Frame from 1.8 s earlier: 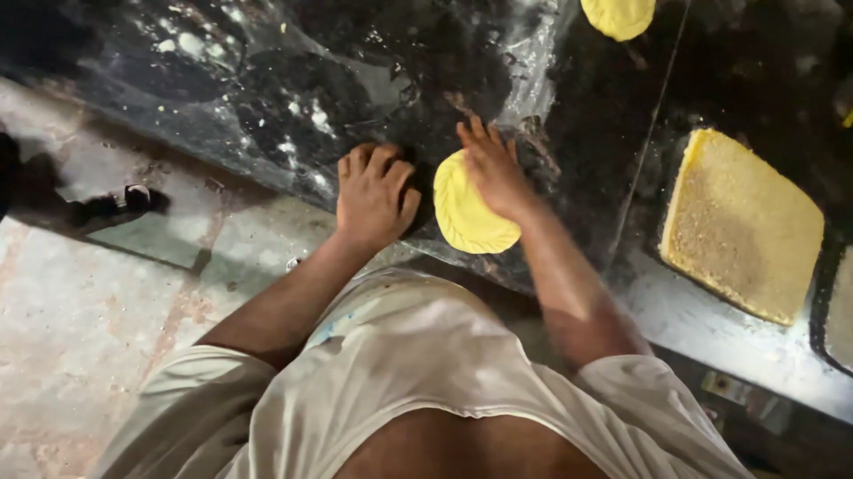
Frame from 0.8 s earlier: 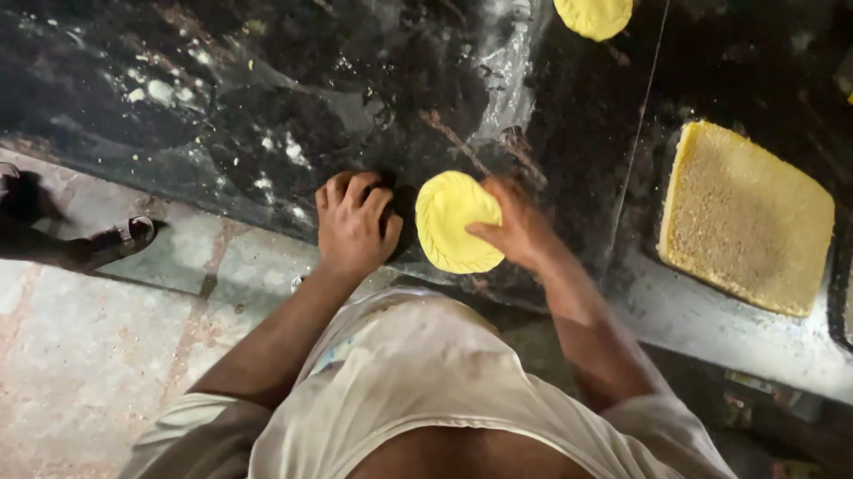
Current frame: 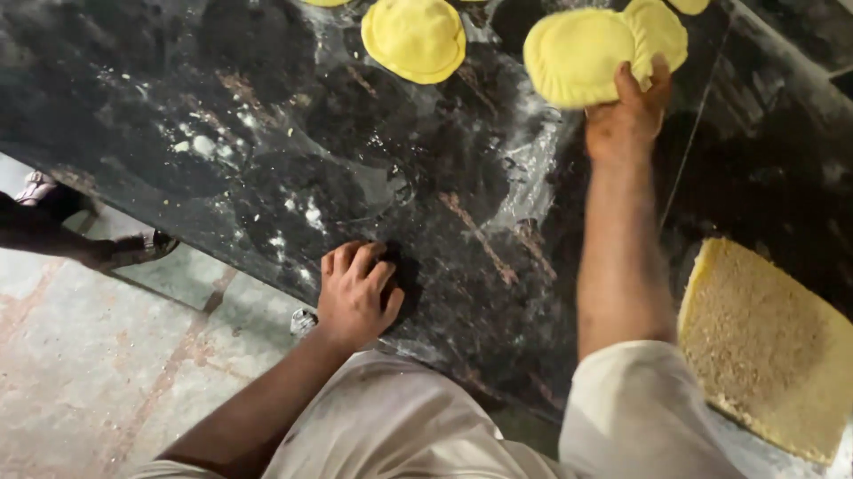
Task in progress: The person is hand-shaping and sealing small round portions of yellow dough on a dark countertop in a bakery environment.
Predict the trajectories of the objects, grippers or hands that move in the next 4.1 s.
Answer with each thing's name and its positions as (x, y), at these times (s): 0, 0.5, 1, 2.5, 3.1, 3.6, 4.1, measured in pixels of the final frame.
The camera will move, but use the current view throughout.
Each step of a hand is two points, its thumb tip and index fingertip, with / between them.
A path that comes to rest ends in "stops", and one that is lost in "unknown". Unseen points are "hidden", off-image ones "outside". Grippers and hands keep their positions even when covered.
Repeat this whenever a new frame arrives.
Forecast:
round filled yellow dough pastry: (413, 36) (413, 36) (422, 25) (555, 349) (539, 331) (531, 341) (549, 358)
left hand: (398, 288)/(392, 266) (413, 280)/(404, 261) (422, 283)/(411, 269) (484, 354)/(498, 322) (496, 385)/(500, 336) (493, 373)/(484, 331) (500, 353)/(497, 307)
right hand: (621, 66)/(660, 44) (492, 42)/(503, 23) outside/(484, 13) (542, 361)/(546, 338) (491, 381)/(501, 342) (514, 375)/(519, 347) (534, 350)/(539, 323)

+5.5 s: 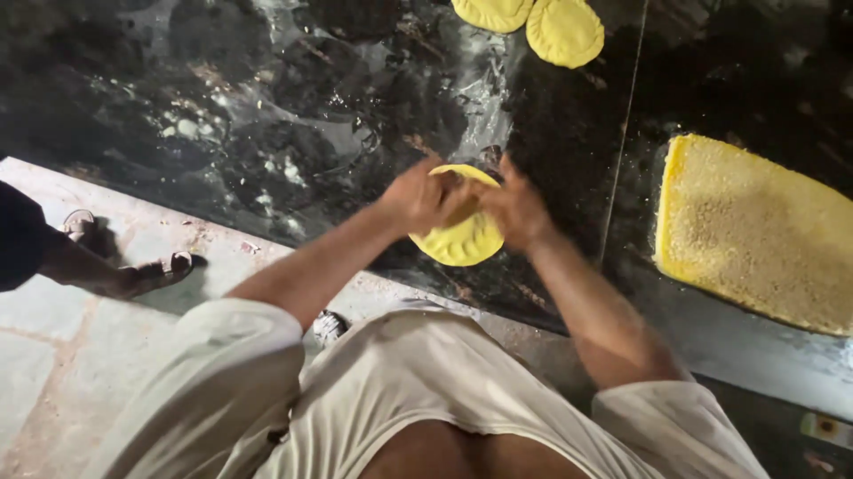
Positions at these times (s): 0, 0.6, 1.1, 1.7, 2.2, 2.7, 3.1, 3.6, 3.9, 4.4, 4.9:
left hand: (465, 200)/(458, 186) (458, 177)/(454, 161) (440, 215)/(434, 177) (430, 256)/(424, 210) (440, 278)/(431, 238) (453, 282)/(456, 243) (441, 265)/(444, 241) (433, 255)/(429, 218) (434, 219)/(433, 193) (452, 208)/(446, 175) (474, 169)/(474, 143)
right hand: (494, 196)/(473, 188) (474, 171)/(460, 168) (486, 217)/(481, 187) (493, 252)/(493, 220) (478, 265)/(482, 232) (462, 287)/(461, 251) (482, 280)/(472, 251) (494, 247)/(495, 220) (511, 236)/(504, 217) (485, 218)/(492, 181) (477, 181)/(485, 193)

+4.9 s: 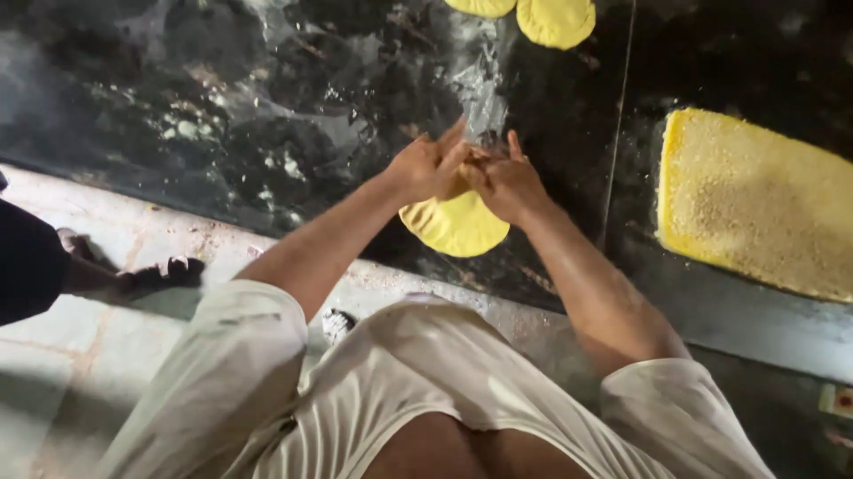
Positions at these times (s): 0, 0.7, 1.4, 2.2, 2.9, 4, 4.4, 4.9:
left hand: (466, 166)/(466, 138) (447, 201)/(448, 159) (396, 191)/(399, 158) (367, 217)/(345, 188) (367, 220)/(349, 196) (364, 219)/(354, 205) stops
right hand: (471, 176)/(480, 188) (477, 191)/(469, 164) (486, 209)/(487, 176) (447, 161)/(449, 148) (465, 176)/(452, 167) (488, 193)/(472, 183) (479, 186)/(483, 176) (488, 193)/(492, 185)

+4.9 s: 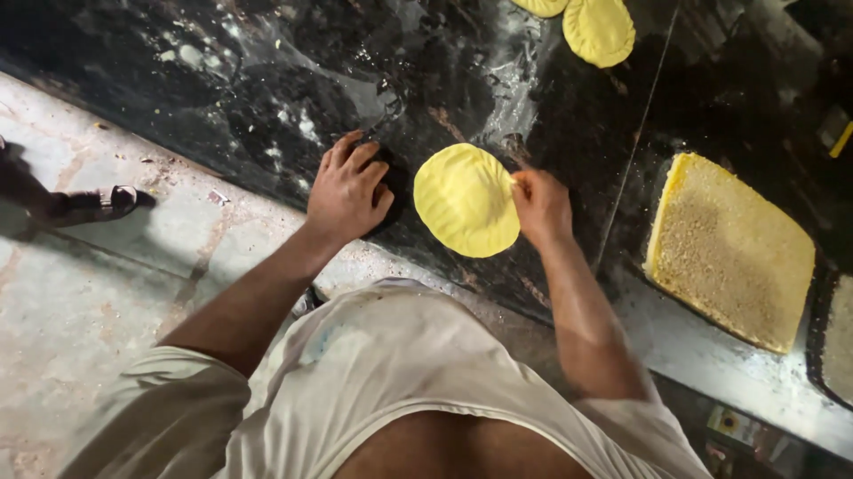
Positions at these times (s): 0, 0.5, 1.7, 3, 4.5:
round filled yellow dough pastry: (468, 200) (467, 199) (463, 195) (467, 190) (520, 223)
left hand: (383, 187)/(381, 166) (383, 187)/(381, 170) (384, 195)/(385, 177) (388, 208)/(393, 195) (421, 198)/(423, 171)
right hand: (506, 190)/(511, 183) (510, 204)/(514, 195) (499, 230)/(507, 219) (497, 239)/(505, 226) (550, 149)/(553, 126)

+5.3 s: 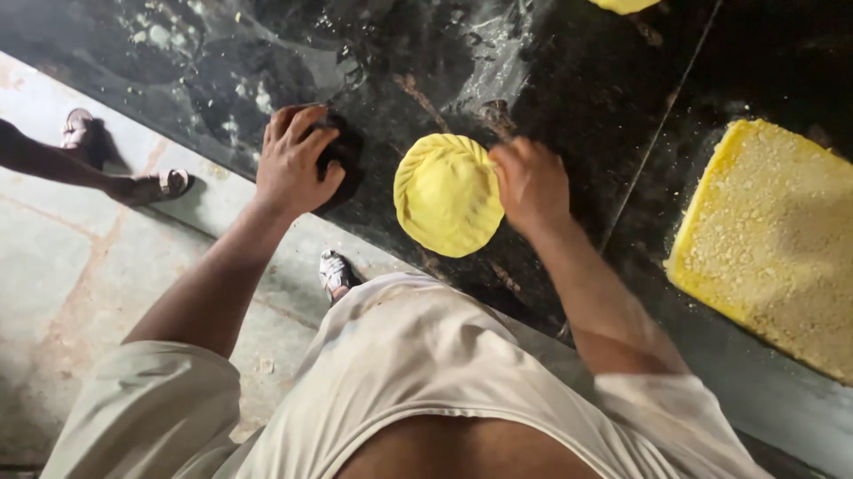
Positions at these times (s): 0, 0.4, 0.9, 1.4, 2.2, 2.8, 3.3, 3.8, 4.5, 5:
round filled yellow dough pastry: (449, 194) (452, 193) (448, 195) (450, 190) (449, 184) (438, 174) (453, 172) (449, 164) (479, 171) (467, 171)
left hand: (332, 164)/(332, 134) (331, 162)/(332, 131) (332, 161)/(330, 132) (336, 165)/(335, 136) (334, 168)/(331, 146) (327, 170)/(328, 150) (331, 172)/(332, 151) stops
right hand: (490, 179)/(494, 166) (495, 174)/(508, 152) (495, 180)/(507, 159) (503, 188)/(509, 175) (478, 224)/(482, 210) (463, 228)/(469, 209) (471, 234)/(482, 212) (464, 227)/(470, 207) (498, 218)/(522, 215) (497, 209)/(500, 211)

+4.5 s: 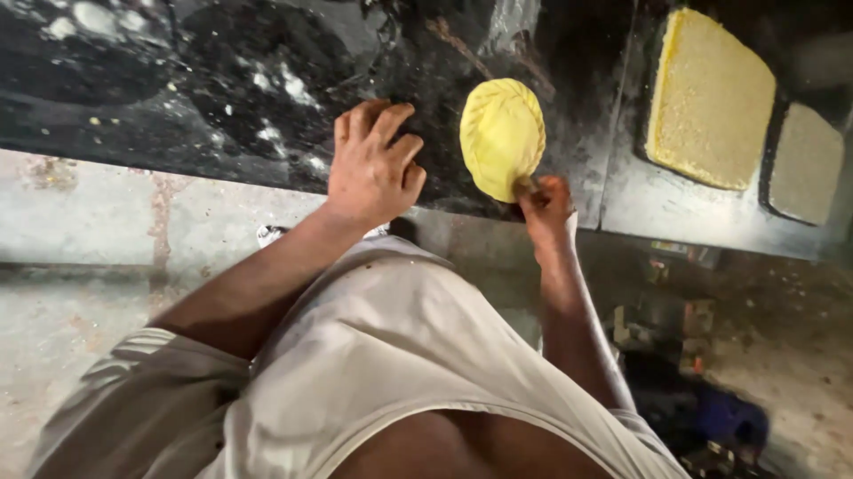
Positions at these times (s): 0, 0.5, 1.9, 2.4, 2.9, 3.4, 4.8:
round filled yellow dough pastry: (503, 140) (505, 143) (531, 180) (502, 159) (508, 156) (504, 152) (473, 154)
left hand: (414, 161)/(416, 142) (418, 167)/(419, 146) (423, 156)/(418, 133) (414, 145)/(410, 120) (417, 136)/(410, 117) (424, 142)/(415, 123) (391, 162)/(394, 142)
right hand: (521, 182)/(543, 177) (532, 176)/(536, 178) (577, 192)/(574, 167) (542, 129)/(542, 117) (553, 139)/(553, 124) (549, 144)/(555, 128) (515, 197)/(511, 177)

